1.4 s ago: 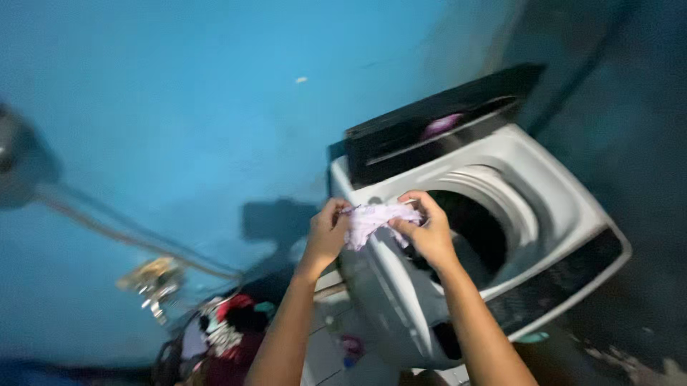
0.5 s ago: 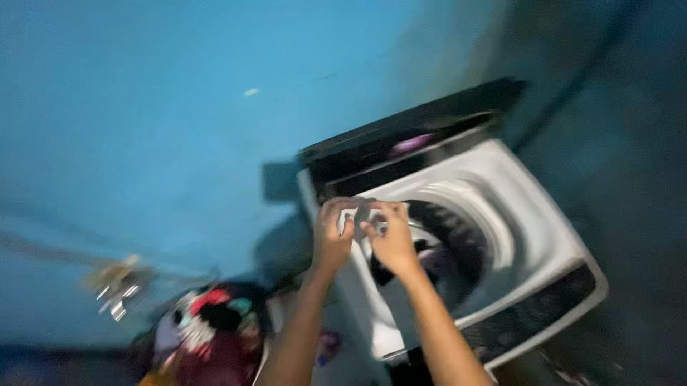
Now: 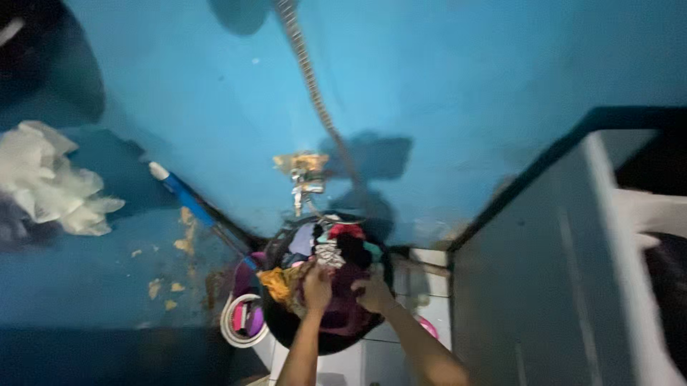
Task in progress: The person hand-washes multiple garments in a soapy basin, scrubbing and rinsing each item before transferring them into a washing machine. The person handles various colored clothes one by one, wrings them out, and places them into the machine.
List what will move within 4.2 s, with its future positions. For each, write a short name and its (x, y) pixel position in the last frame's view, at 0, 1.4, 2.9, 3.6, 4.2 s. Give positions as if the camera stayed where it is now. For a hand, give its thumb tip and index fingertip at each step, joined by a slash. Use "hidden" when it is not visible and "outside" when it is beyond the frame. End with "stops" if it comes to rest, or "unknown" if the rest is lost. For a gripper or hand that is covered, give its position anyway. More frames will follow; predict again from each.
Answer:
dark maroon garment: (343, 300) (651, 266) hidden hidden hidden
coral red garment: hidden (365, 302) (365, 302) (324, 293) outside
left hand: (326, 267)/(330, 264) (546, 321)/(566, 206) (341, 272)/(345, 266) (344, 301)/(332, 287) (584, 268)/(615, 244)
right hand: (353, 297)/(348, 285) (595, 270)/(612, 230) (378, 282)/(376, 266) (347, 283)/(347, 274) (587, 272)/(604, 238)

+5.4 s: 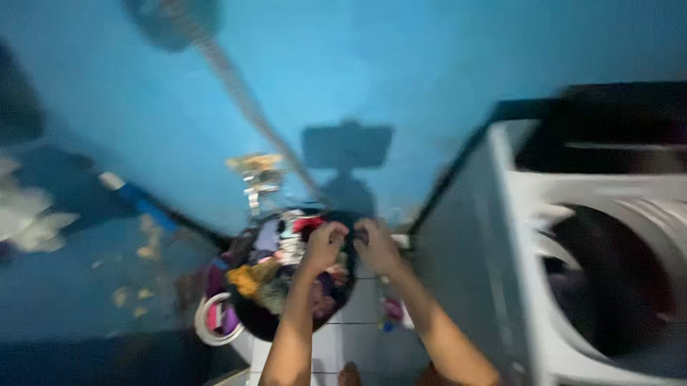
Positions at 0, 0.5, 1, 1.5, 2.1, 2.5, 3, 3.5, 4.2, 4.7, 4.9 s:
navy blue garment: hidden (319, 273) (322, 252) (326, 221) (345, 222) (534, 220) (615, 289) hidden hidden hidden hidden
olive green garment: (273, 295) (273, 295) (273, 295) (273, 295) (273, 295) (273, 295) (273, 295) (298, 280) (331, 261) (339, 258) (364, 251)
dusty pink underwear: (324, 295) (324, 295) (329, 283) (330, 235) (286, 267) stops
left hand: (340, 236)/(342, 229) (308, 300)/(296, 281) (298, 280)/(297, 272) (313, 249)/(310, 232) (342, 234)/(331, 222) (510, 218)/(504, 206) (596, 239)/(602, 242) (456, 205)/(471, 196) (307, 282)/(309, 270) (323, 241)/(324, 241) (351, 231)/(339, 222)
right hand: (355, 241)/(358, 226) (307, 290)/(307, 278) (315, 270)/(315, 261) (315, 236)/(320, 219) (346, 193)/(346, 199) (645, 184)/(638, 194) (676, 294)/(675, 284) (487, 206)/(495, 186) (326, 283)/(329, 274) (355, 250)/(360, 236) (390, 225)/(397, 215)

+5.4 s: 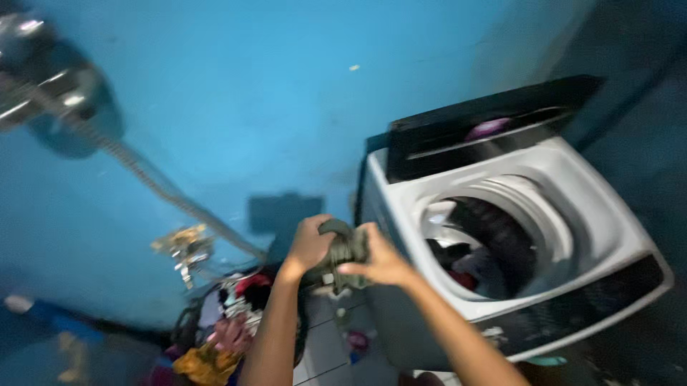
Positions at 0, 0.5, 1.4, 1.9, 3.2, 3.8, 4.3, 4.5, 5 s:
olive green garment: (343, 255) (436, 220) (427, 265) (427, 265) (427, 265) (427, 265) (427, 265) (427, 265) hidden
dusty pink underwear: (230, 335) (230, 335) (230, 335) (230, 335) (259, 323) (357, 249) (493, 210) (477, 238) (445, 257)
left hand: (333, 233)/(338, 231) (425, 225)/(424, 212) (429, 204)/(433, 191) (251, 322)/(251, 314) (258, 315)/(251, 316) (340, 223)/(327, 202) (471, 198)/(474, 190) (449, 229)/(449, 220) (320, 266)/(318, 257)
right hand: (343, 267)/(357, 233) (492, 178)/(483, 171) (466, 210)/(457, 199) (284, 309)/(281, 309) (268, 291)/(267, 280) (399, 236)/(414, 238) (504, 234)/(511, 230) (479, 261)/(475, 253) (326, 254)/(322, 247)

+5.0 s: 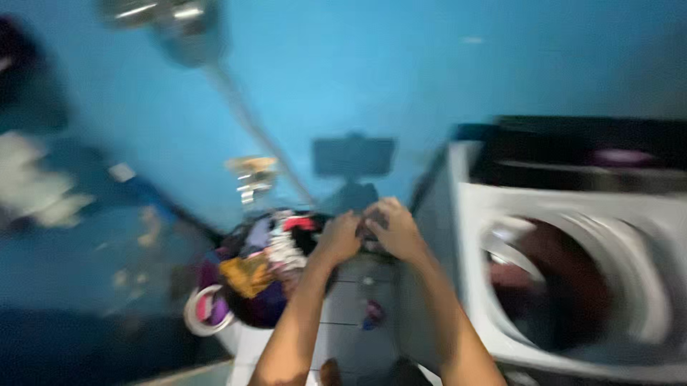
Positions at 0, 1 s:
mustard yellow garment: (246, 274) (233, 267)
left hand: (360, 234)/(361, 224) (248, 287)/(243, 270)
right hand: (372, 224)/(371, 215) (259, 287)/(263, 283)

